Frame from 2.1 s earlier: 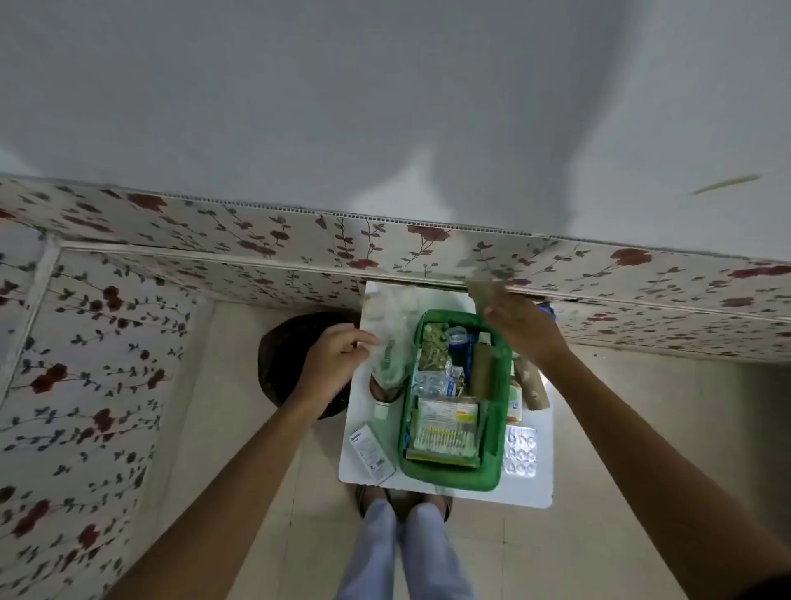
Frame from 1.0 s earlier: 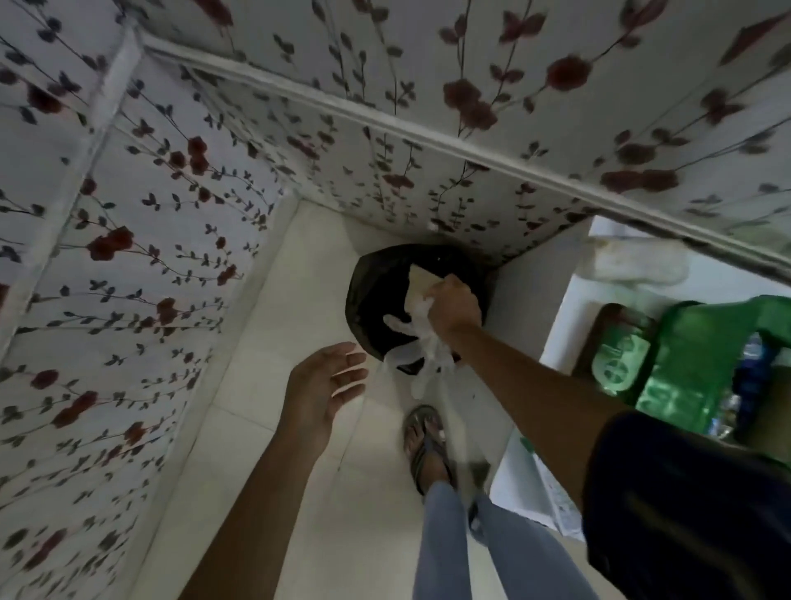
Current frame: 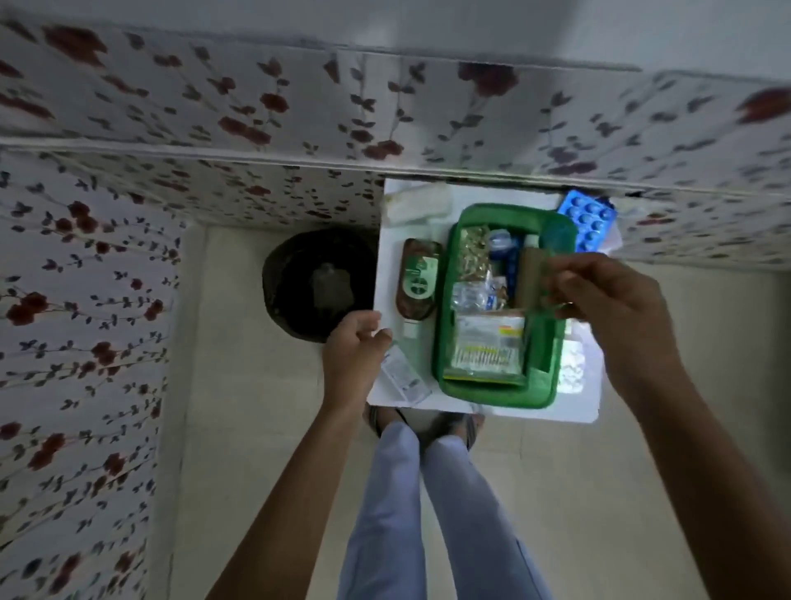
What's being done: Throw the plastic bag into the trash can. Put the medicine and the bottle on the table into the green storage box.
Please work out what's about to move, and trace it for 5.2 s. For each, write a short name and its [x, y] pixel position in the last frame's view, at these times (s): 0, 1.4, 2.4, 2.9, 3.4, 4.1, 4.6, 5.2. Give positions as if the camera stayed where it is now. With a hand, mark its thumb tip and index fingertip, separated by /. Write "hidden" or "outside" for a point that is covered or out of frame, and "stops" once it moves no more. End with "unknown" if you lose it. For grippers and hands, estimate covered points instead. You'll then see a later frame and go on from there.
white and green medicine box: [403, 374] [449, 285] [520, 266] stops
blue blister pack with silver back: [571, 367] [516, 276] [530, 273] stops
blue blister pack: [585, 220] [585, 220] [585, 230] [688, 199] [532, 350] [617, 391] stops
brown Dettol bottle: [418, 283] hidden [446, 279] [438, 278] [418, 293] [539, 324] [534, 334] [545, 339]
brown bandage roll: [594, 296] [594, 296] [594, 296] [594, 296] [594, 296] [594, 296] [587, 296] [553, 324]
left hand: [384, 330]/[383, 323] [452, 281]/[440, 264] [434, 265]/[405, 240] [417, 292]/[403, 275] [404, 298]/[392, 291] [496, 322]/[468, 300] [479, 326]/[460, 272] [411, 241]/[409, 196]
right hand: [559, 277]/[548, 266] [529, 338]/[529, 317] [565, 236]/[595, 193] [667, 187]/[673, 171] [516, 343]/[509, 307] [615, 295]/[622, 274] [595, 297]/[617, 278] [555, 330]/[574, 279]

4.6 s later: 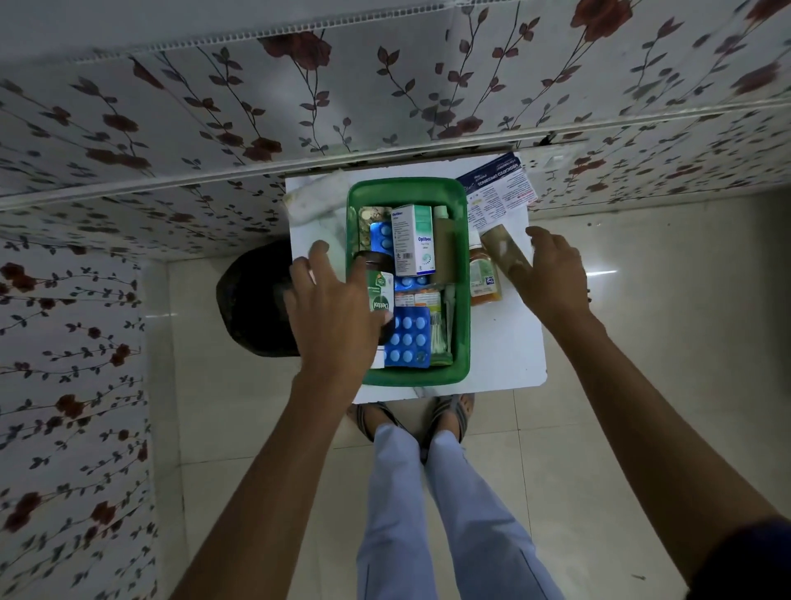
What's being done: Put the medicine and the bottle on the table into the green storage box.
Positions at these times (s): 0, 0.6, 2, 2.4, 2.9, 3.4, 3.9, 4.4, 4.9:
small amber bottle: [482, 275] [482, 275] [482, 275] [375, 223] [384, 240] [377, 235] stops
brown bandage roll: [506, 254] [447, 288] hidden [448, 287] stops
white gauze roll: [316, 198] [322, 195] [417, 305] [420, 317] [420, 317] [420, 317] [420, 317] hidden hidden
navy and white medicine packet: [497, 190] [497, 190] [497, 190] [497, 190] [497, 190] [486, 181] [516, 142] [409, 318] [405, 317]
left hand: [383, 306]/[353, 254] [309, 234]/[298, 190] [413, 318]/[416, 307] [351, 231]/[350, 216] [392, 229]/[363, 231] [363, 209]/[357, 197] [342, 244]/[343, 233] [362, 284]/[355, 265] [356, 302]/[358, 271]
right hand: [510, 253]/[532, 229] [442, 293]/[456, 237] [408, 280]/[411, 246] [462, 253]/[452, 229] [464, 201]/[455, 182] [498, 185]/[518, 161] [559, 156]/[561, 131] [434, 294]/[414, 272] [461, 265]/[447, 241]

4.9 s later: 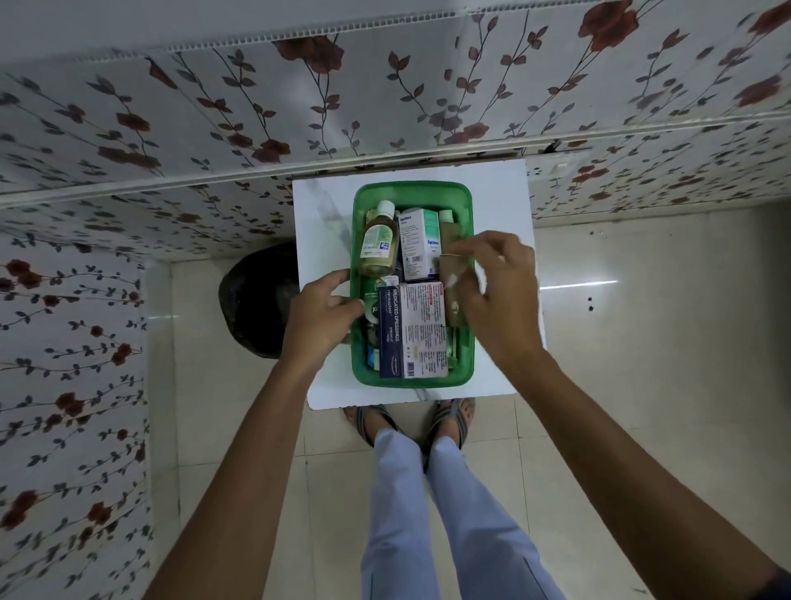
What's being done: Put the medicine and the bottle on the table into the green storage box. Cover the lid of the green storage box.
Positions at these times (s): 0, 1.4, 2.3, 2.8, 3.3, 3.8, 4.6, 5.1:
yellow and green lid: hidden [463, 250] [409, 263] [402, 263] [411, 263] [414, 264] [426, 271] [425, 269]
green storage box: [413, 285] [408, 265] [409, 270] [402, 269] [410, 269] [414, 270] [426, 277] [424, 275]
left hand: [361, 303]/[363, 273] [369, 280]/[370, 264] [380, 246]/[374, 228] [363, 253]/[367, 249] [370, 251]/[368, 244] [372, 255]/[366, 240] [382, 208]/[382, 224] [390, 293]/[380, 286]
right hand: [466, 268]/[452, 244] [417, 300]/[455, 231] [396, 279]/[451, 195] [421, 268]/[449, 205] [464, 227]/[457, 203] [482, 231]/[471, 196] [456, 175]/[464, 178] [456, 264]/[469, 259]

